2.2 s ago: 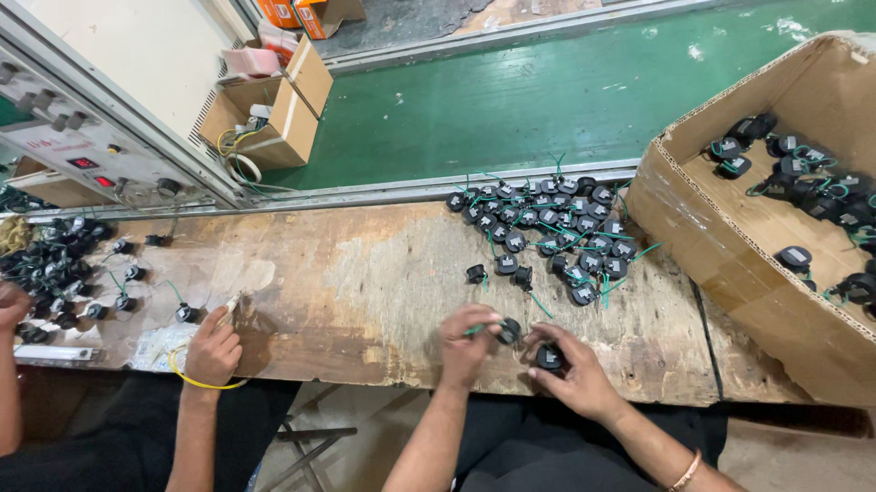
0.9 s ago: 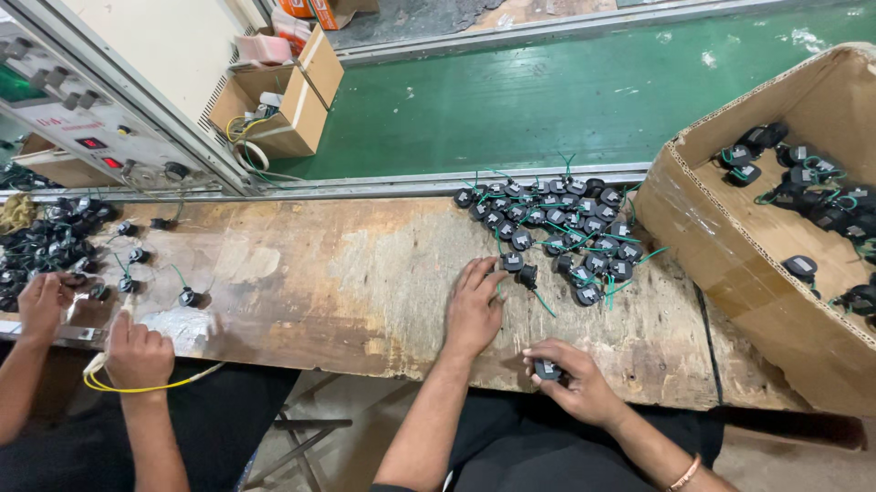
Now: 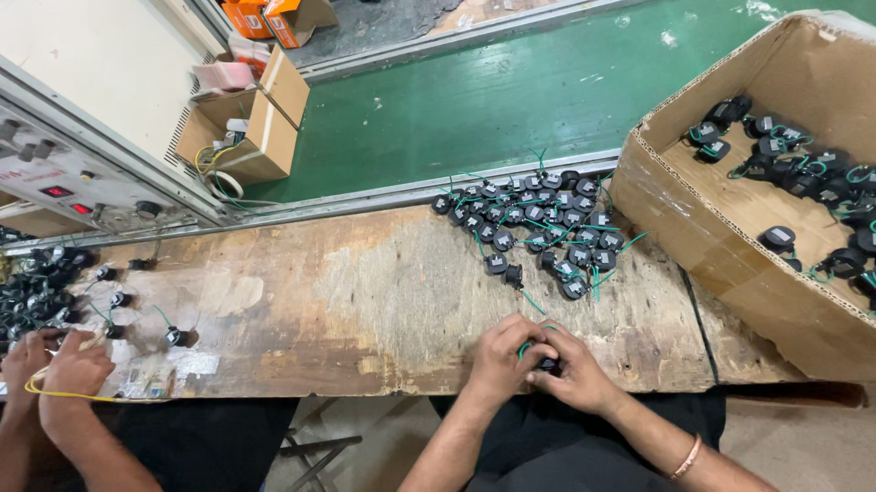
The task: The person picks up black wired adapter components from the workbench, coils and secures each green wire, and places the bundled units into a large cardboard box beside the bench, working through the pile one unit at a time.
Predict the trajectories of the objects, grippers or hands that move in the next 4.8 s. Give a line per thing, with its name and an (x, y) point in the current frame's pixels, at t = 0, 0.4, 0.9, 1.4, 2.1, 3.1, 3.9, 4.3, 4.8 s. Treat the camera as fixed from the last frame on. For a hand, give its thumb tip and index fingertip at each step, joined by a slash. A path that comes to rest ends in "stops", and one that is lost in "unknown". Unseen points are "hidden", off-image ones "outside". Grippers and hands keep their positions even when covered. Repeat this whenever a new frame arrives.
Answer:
bunch of black adapters with green wires: (545, 362) (542, 371) (539, 380) (538, 376) (553, 380) (560, 363) (547, 370) (575, 338) (578, 338)
black adapter with green wire: (534, 354) (540, 371) (536, 380) (533, 377) (554, 383) (565, 367) (558, 374) hidden hidden
black adapter with green wire: (512, 275) (512, 275) (512, 275) (512, 275) (517, 277) (548, 350) (528, 367) hidden hidden
black adapter with green wire: hidden hidden hidden hidden (381, 228) (381, 228) (381, 228) (381, 228) (443, 259)
left hand: (555, 348)/(542, 334) (539, 351)/(536, 343) (538, 369)/(538, 358) (542, 365)/(523, 358) (531, 313)/(528, 291) (540, 337)/(542, 327) (528, 357)/(522, 338) (428, 252)/(376, 243) (431, 259)/(432, 249)
right hand: (532, 378)/(529, 340) (531, 394)/(534, 364) (526, 403)/(527, 370) (524, 394)/(530, 369) (525, 394)/(534, 377) (537, 368)/(540, 335) (531, 382)/(533, 350) (569, 354)/(565, 315) (581, 347)/(565, 315)

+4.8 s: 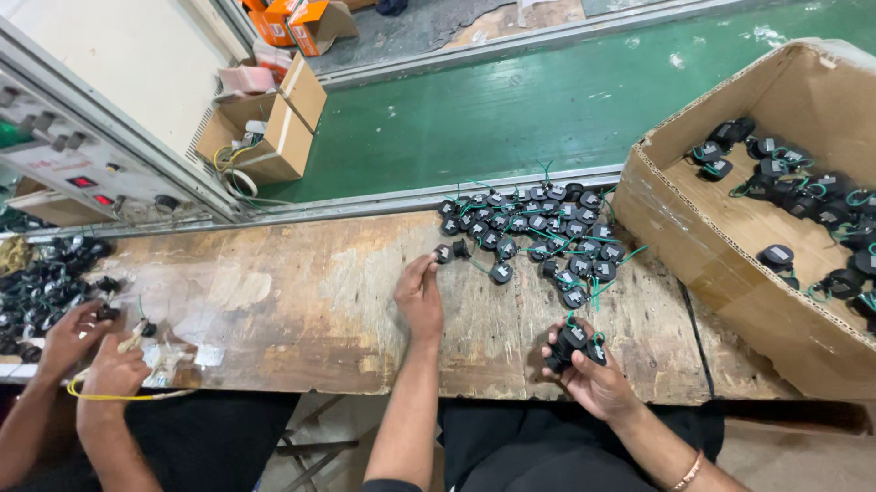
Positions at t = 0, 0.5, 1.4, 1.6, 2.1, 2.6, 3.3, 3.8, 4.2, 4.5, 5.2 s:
bunch of black adapters with green wires: (575, 347) (569, 348) (575, 346) (564, 360) (794, 224) hidden hidden hidden hidden hidden hidden
black adapter with green wire: (442, 253) (559, 338) (532, 350) (502, 370) hidden hidden hidden hidden hidden hidden hidden
black adapter with green wire: (460, 249) (460, 249) (460, 249) (464, 254) (463, 268) (459, 273) (488, 293) (519, 372) (544, 341) (532, 357) (551, 351)
black adapter with green wire: hidden hidden hidden hidden (448, 259) (448, 259) (448, 259) (448, 259) (448, 259) (448, 259) (466, 288)
left hand: (434, 262)/(435, 253) (536, 324)/(544, 316) (452, 260)/(421, 234) (470, 273)/(458, 248) (475, 274)/(466, 255) (475, 286)/(474, 280) (486, 285)/(478, 286) (531, 335)/(539, 325) (541, 348)/(533, 336) (534, 346)/(517, 325) (469, 282)/(465, 277)
right hand: (577, 356)/(563, 324) (564, 354)/(553, 326) (568, 358)/(565, 323) (546, 379)/(549, 347) (720, 232)/(792, 196) (528, 383)/(523, 369) (539, 351)/(552, 301) (526, 387)/(523, 356) (536, 356)/(535, 338) (526, 369)/(527, 344) (536, 359)/(538, 324)

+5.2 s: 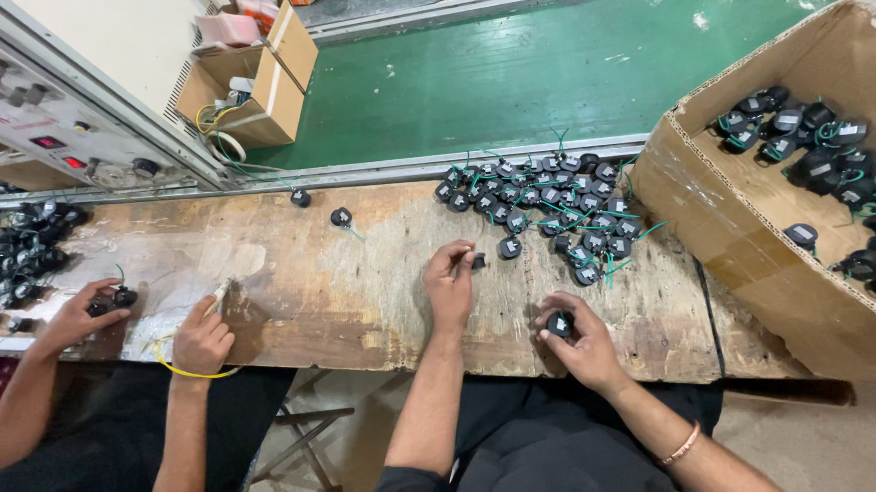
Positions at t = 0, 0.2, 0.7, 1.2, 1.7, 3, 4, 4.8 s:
bunch of black adapters with green wires: hidden hidden (553, 323) (550, 328) (555, 336) (551, 334) (575, 321) (578, 324)
black adapter with green wire: (474, 261) (518, 305) (550, 320) (542, 325) hidden hidden hidden hidden
black adapter with green wire: (509, 247) (509, 247) (509, 247) (509, 247) (505, 253) (543, 334) hidden hidden
black adapter with green wire: hidden hidden (458, 202) (458, 202) (458, 202) (458, 202) (458, 202) (467, 250)
left hand: (475, 254)/(471, 249) (518, 299)/(522, 293) (532, 306)/(541, 301) (544, 310)/(532, 297) (514, 277)/(513, 264) (530, 314)/(534, 308) (517, 289)/(512, 281) (462, 238)/(467, 232)
right hand: (543, 333)/(546, 298) (538, 341)/(547, 294) (542, 341)/(546, 309) (544, 340)/(546, 315) (542, 347)/(535, 317) (546, 352)/(549, 324) (578, 331)/(579, 301) (572, 328)/(563, 293)

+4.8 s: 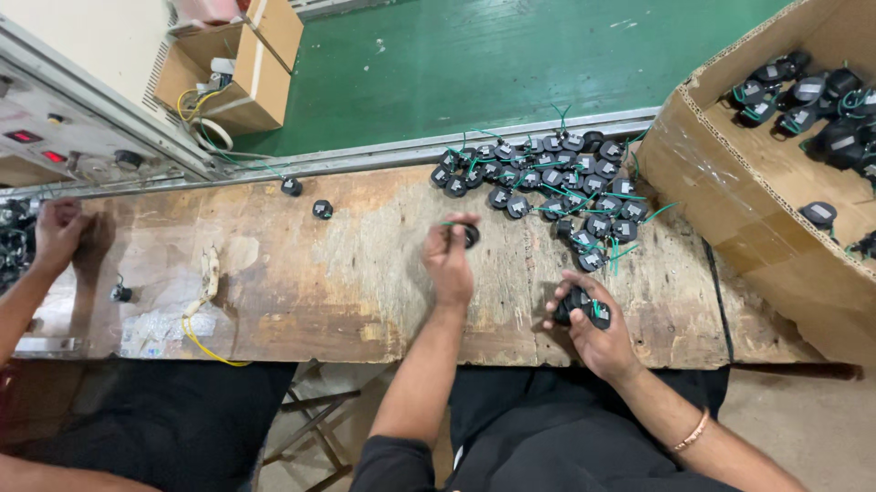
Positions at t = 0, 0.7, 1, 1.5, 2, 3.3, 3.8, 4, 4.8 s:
black adapter with green wire: (465, 235) (551, 307) (550, 303) (546, 307) hidden hidden hidden hidden hidden
black adapter with green wire: (441, 175) (441, 175) (441, 175) (441, 175) (441, 175) (441, 175) (441, 175) (441, 175) (524, 249)
black adapter with green wire: (456, 186) (456, 186) (456, 186) (456, 186) (456, 186) (568, 297) (565, 303) (568, 302) hidden
left hand: (460, 222)/(464, 217) (551, 282)/(552, 278) (544, 278)/(552, 278) (553, 299)/(538, 289) (459, 186)/(412, 163) (563, 275)/(571, 268) (555, 277)/(548, 267) (446, 202)/(441, 199) (523, 245)/(525, 236)
right hand: (574, 313)/(565, 276) (548, 321)/(550, 291) (551, 319)/(550, 295) (544, 321)/(549, 296) (597, 305)/(583, 273) (585, 307)/(584, 276) (579, 316)/(582, 285) (584, 314)/(585, 280) (591, 308)/(589, 276)

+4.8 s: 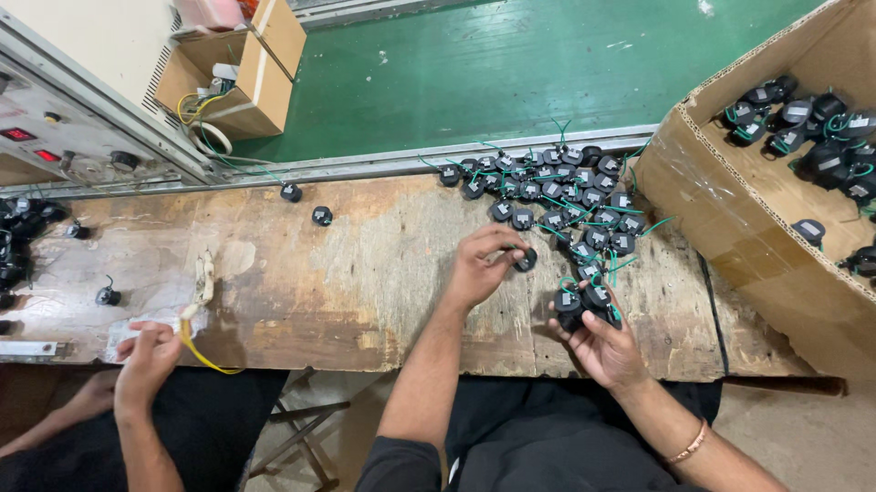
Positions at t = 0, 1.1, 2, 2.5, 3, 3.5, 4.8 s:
bunch of black adapters with green wires: (586, 305) (579, 311) (581, 307) (583, 307) (583, 314) (581, 312) (559, 311)
black adapter with green wire: (523, 258) (559, 320) (560, 318) (559, 318) (561, 327) (563, 323) hidden
black adapter with green wire: (501, 210) (501, 210) (501, 210) (501, 210) (503, 210) (508, 240) (569, 289)
left hand: (522, 254)/(524, 245) (566, 316)/(551, 300) (547, 260)/(528, 262) (545, 258)/(530, 256) (524, 233)/(514, 205) (522, 241)/(508, 226) (555, 292)/(557, 290)
right hand: (588, 317)/(586, 286) (571, 331)/(584, 291) (579, 324)/(584, 286) (578, 325)/(583, 286) (580, 328)/(581, 288) (581, 326)/(583, 287) (567, 326)/(568, 280)

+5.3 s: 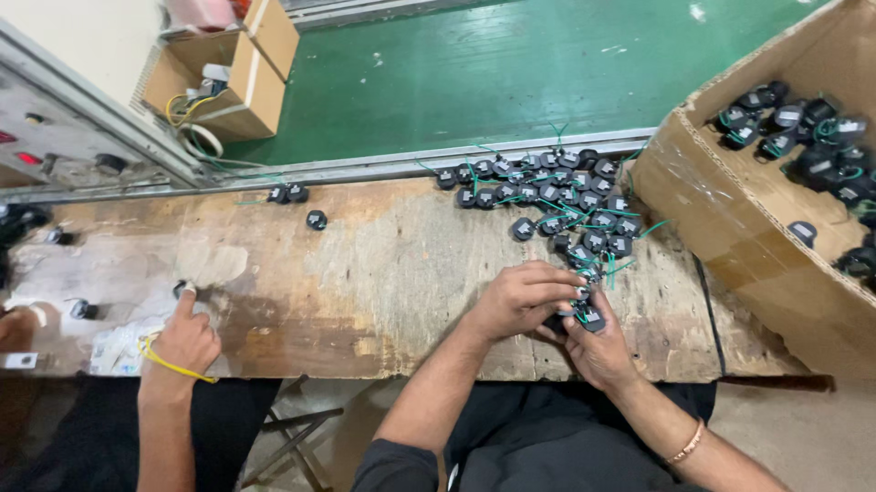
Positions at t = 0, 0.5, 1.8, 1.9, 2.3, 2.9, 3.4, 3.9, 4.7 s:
bunch of black adapters with green wires: (578, 312) (583, 314) (775, 165) (775, 165) hidden hidden hidden hidden hidden
black adapter with green wire: (523, 228) (523, 228) (505, 247) (508, 248) (556, 317) (553, 321) (563, 322) stops
left hand: (565, 307)/(570, 294) (564, 304)/(557, 293) (523, 246)/(514, 239) (515, 237)/(507, 227) (562, 302)/(569, 288) (551, 297)/(541, 280) (563, 307)/(568, 293) (570, 325)/(569, 311) (491, 231)/(486, 202)
right hand: (568, 319)/(576, 278) (549, 332)/(563, 290) (754, 213)/outside (688, 257)/(735, 218) (543, 337)/(547, 315) (547, 332)/(552, 307) (543, 334)/(548, 309) (549, 329)/(550, 307) (548, 330)/(546, 302)

